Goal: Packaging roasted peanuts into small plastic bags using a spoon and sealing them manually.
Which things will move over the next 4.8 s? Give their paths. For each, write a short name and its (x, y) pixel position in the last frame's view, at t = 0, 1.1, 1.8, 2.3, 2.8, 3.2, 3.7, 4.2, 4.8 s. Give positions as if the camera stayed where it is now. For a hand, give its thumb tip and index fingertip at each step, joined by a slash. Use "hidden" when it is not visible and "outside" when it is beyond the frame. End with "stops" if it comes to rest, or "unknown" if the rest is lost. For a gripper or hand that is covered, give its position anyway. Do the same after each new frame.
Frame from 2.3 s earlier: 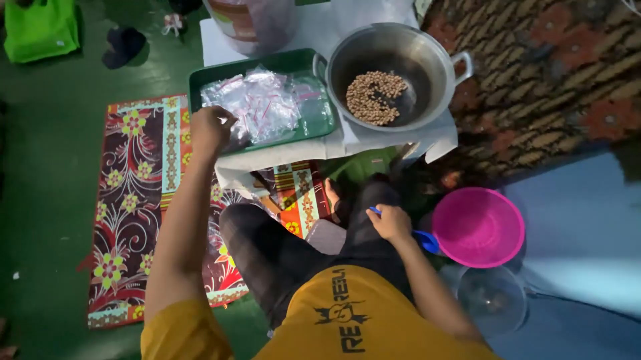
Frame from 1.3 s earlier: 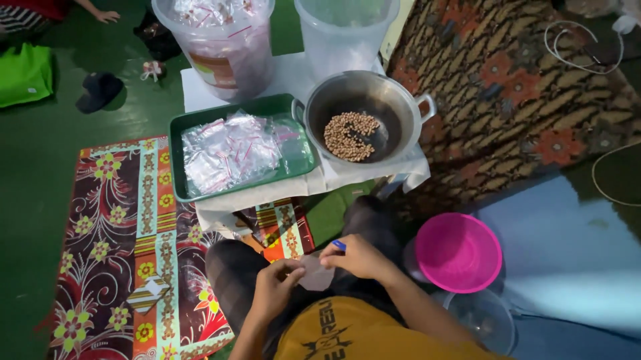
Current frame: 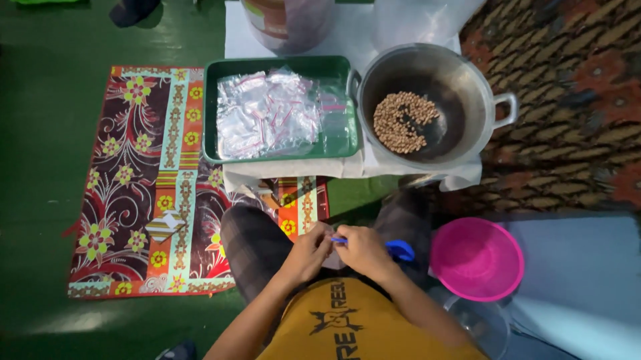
blue plastic ladle: (383, 247) (391, 250) (433, 137) (418, 141) (428, 139) (427, 139) (383, 169) (328, 198) (335, 202)
small clear zip bag: (330, 246) (328, 248) (311, 240) (312, 240) (312, 240) (313, 239) (294, 204) stops
left hand: (330, 237)/(334, 237) (321, 267)/(321, 267) (303, 248)/(305, 241) (304, 248)/(306, 242) (303, 248)/(306, 241) (304, 246)/(307, 238) (295, 215)/(286, 198) (298, 203)/(281, 186) (299, 203)/(282, 187)
right hand: (337, 241)/(343, 243) (342, 255)/(344, 254) (434, 152)/(436, 142) (442, 149)/(432, 142) (459, 149)/(448, 142) (457, 150)/(448, 143) (433, 184)/(419, 175) (353, 234)/(350, 222) (369, 240)/(367, 225)

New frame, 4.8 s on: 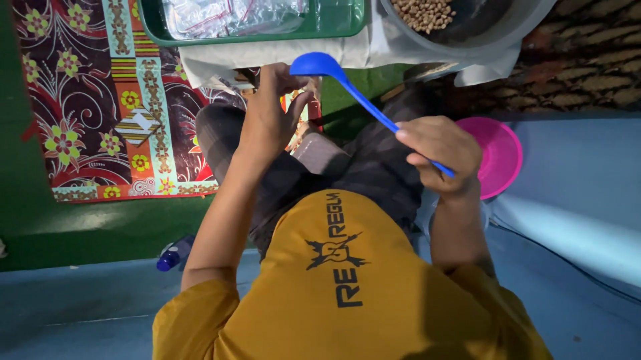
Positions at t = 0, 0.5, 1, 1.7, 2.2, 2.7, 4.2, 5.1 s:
blue plastic ladle: (363, 100) (421, 142) (403, 143) (404, 147) (486, 124) outside outside (455, 148)
small clear zip bag: (307, 95) (355, 126) (342, 140) (343, 143) (580, 42) hidden hidden hidden
left hand: (311, 96)/(288, 72) (343, 127)/(348, 121) (346, 139)/(354, 127) (345, 143)/(345, 139) (274, 129)/(263, 115) (272, 126)/(262, 115) (263, 120)/(256, 113) outside
right hand: (401, 154)/(401, 134) (357, 143)/(367, 108) (362, 137)/(361, 135) (355, 140)/(354, 141) (568, 75)/(579, 68) outside outside/(443, 335) (416, 105)/(422, 119)

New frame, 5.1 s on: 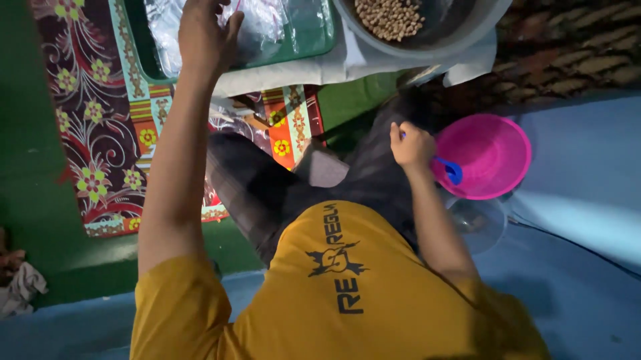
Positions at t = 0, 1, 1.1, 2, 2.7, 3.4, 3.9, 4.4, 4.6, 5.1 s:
blue plastic ladle: (439, 162) (413, 175) (356, 162) (403, 183) (373, 181) (492, 27) (437, 1) (427, 21) (437, 22) (431, 41)
small clear zip bag: (230, 14) (292, 133) (320, 168) (333, 178) (299, 163) stops
left hand: (237, 17)/(224, 3) (295, 141)/(293, 137) (317, 162)/(313, 158) (326, 180)/(334, 173) (288, 171)/(296, 162) (288, 169)/(288, 165) (284, 171)/(286, 166) (286, 172)/(288, 165) (287, 172)/(287, 165) (286, 166)/(283, 161)
right hand: (395, 126)/(403, 139) (350, 165)/(353, 162) (330, 174)/(333, 165) (342, 172)/(348, 178) (365, 155)/(353, 146) (528, 65)/(519, 34) (442, 31)/(447, 5) (453, 39)/(448, 19) (470, 38)/(461, 20) (489, 51)/(472, 38)

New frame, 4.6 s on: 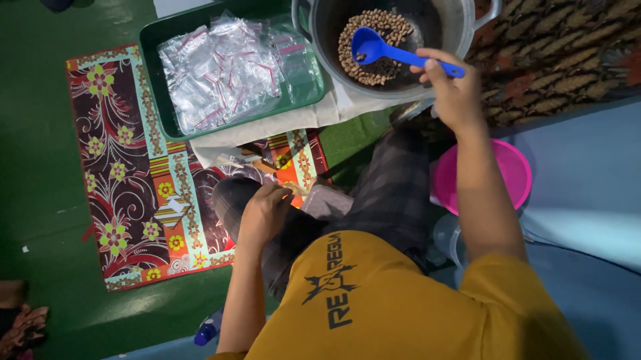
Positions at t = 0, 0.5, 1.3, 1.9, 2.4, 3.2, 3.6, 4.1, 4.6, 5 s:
blue plastic ladle: (401, 56) (397, 70) (309, 173) (341, 160) (353, 195) (351, 201) (357, 189) (446, 145) (427, 148) (412, 150)
small clear zip bag: (297, 191) (298, 187) (285, 176) (287, 183) (321, 205) (320, 213) (326, 206) (479, 65) hidden hidden
left hand: (289, 199)/(289, 193) (288, 193)/(285, 188) (288, 182)/(268, 175) (292, 186)/(282, 179) (319, 209)/(316, 203) (322, 209)/(319, 208) (320, 208)/(312, 197) (259, 208)/(250, 202) (256, 200)/(248, 195) (258, 203)/(251, 196)
right hand: (429, 65)/(420, 52) (445, 71)/(430, 64) (346, 201)/(334, 187) (384, 208)/(368, 181) (329, 201)/(327, 198) (326, 205)/(325, 206) (334, 196)/(335, 197) (515, 81)/(505, 79) outside (339, 168)/(344, 160)

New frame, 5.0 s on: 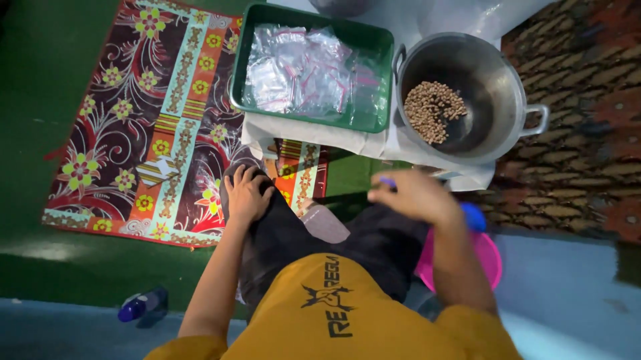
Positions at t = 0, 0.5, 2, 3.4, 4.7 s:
blue plastic ladle: (446, 205) (425, 252) (376, 236) (377, 211) (382, 228)
left hand: (272, 191)/(268, 182) (323, 116)/(324, 104) (337, 196)/(342, 188) (339, 209)/(342, 199) (332, 213)/(334, 208)
right hand: (376, 192)/(380, 188) (403, 209)/(407, 221) (350, 210)/(349, 201) (350, 206)/(349, 203) (346, 212)/(347, 212)

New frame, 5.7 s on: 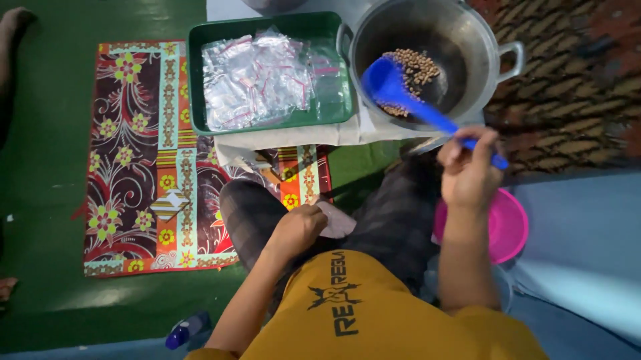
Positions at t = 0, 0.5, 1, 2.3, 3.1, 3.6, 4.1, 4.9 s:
blue plastic ladle: (426, 112) (442, 83) (399, 80) (437, 93) (451, 96) (402, 133) (334, 178) (407, 97)
small clear zip bag: (322, 207) (323, 217) (327, 225) (326, 226) (324, 222) (304, 174) (307, 178) (307, 217)
left hand: (325, 222)/(320, 225) (321, 226)/(320, 227) (321, 228)/(321, 226) (317, 227)/(316, 226) (316, 224)/(317, 221) (299, 187)/(301, 174) (303, 182)/(293, 169) (295, 223)/(296, 216)
right hand: (497, 134)/(463, 133) (463, 93)/(460, 85) (407, 109)/(402, 87) (455, 85)/(448, 83) (480, 93)/(470, 92) (439, 137)/(430, 130) (351, 203)/(351, 194) (420, 104)/(418, 98)

